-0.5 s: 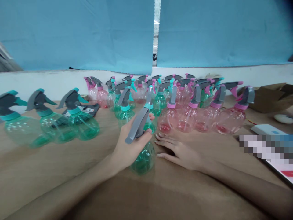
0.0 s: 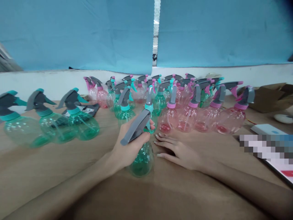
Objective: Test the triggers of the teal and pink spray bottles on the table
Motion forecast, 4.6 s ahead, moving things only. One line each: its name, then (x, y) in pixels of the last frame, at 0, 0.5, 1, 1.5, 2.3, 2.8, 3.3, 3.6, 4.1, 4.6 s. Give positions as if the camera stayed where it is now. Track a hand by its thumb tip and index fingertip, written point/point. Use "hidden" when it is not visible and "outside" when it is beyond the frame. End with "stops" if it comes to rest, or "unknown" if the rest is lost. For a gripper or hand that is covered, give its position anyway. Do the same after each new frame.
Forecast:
teal spray bottle with grey head: (139, 149) (141, 145) (141, 145) (141, 145) (141, 145) (141, 145) (139, 147) (139, 149) (141, 146) (120, 148)
left hand: (148, 133)/(154, 127) (147, 130)/(152, 120) (148, 129)/(152, 116) (148, 129)/(152, 118) (148, 129)/(151, 118) (148, 129)/(151, 120) (145, 132)/(150, 125) (147, 132)/(151, 129) (150, 129)/(146, 112) (131, 131)/(125, 115)
right hand: (161, 157)/(154, 142) (161, 157)/(154, 142) (161, 157)/(154, 142) (161, 157)/(154, 142) (161, 157)/(154, 142) (161, 157)/(154, 142) (161, 157)/(154, 142) (161, 157)/(154, 142) (160, 157)/(155, 142) (138, 175)/(138, 143)

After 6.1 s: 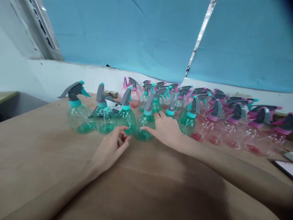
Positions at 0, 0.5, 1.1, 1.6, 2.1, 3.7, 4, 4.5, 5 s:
teal spray bottle with grey head: (146, 120) (147, 117) (147, 113) stops
teal spray bottle with grey head: (170, 116) (170, 116) (170, 116) (169, 117) (173, 128) (221, 152) stops
left hand: (130, 138)/(129, 131) (132, 141)/(132, 135) (134, 139)/(132, 133) (139, 154)/(137, 146) (167, 146)/(160, 136) (223, 140)/(220, 138) (223, 140)/(221, 133) (220, 138)/(220, 129) (224, 138)/(220, 130)
right hand: (142, 127)/(155, 119) (144, 122)/(155, 116) (175, 127)/(176, 121) (161, 122)/(173, 110) (168, 136)/(177, 126) (215, 165)/(205, 148) (213, 165)/(202, 147) (212, 162)/(201, 147) (212, 162)/(201, 147)

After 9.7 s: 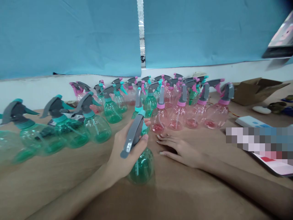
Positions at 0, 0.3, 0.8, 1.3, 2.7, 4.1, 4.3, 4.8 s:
left hand: (147, 135)/(150, 123) (147, 135)/(149, 124) (147, 135)/(150, 125) (147, 135)/(149, 126) (147, 137)/(150, 123) (148, 136)/(148, 122) (147, 136)/(148, 122) (144, 138)/(147, 134)

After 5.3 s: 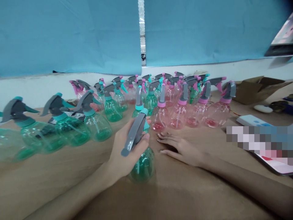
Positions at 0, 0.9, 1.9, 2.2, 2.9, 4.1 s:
teal spray bottle with grey head: (141, 150) (142, 153) (113, 134) (116, 125) (117, 119) (117, 115)
teal spray bottle with grey head: (139, 109) (139, 109) (139, 109) (139, 109) (139, 116) (144, 164)
left hand: (148, 134)/(148, 125) (148, 146)/(136, 130) (115, 127)/(111, 124) (120, 120)/(113, 117) (119, 115)/(110, 107) (151, 142)/(147, 124)
right hand: (163, 154)/(157, 141) (129, 188)/(137, 147) (129, 141)/(136, 131) (141, 121)/(146, 111) (132, 120)/(143, 114) (134, 198)/(144, 147)

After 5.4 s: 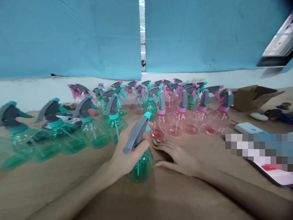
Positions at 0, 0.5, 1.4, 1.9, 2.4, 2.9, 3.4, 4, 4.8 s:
left hand: (145, 140)/(149, 135) (144, 140)/(146, 139) (144, 138)/(145, 135) (145, 137)/(143, 138) (146, 137)/(149, 128) (146, 138)/(150, 127) unknown

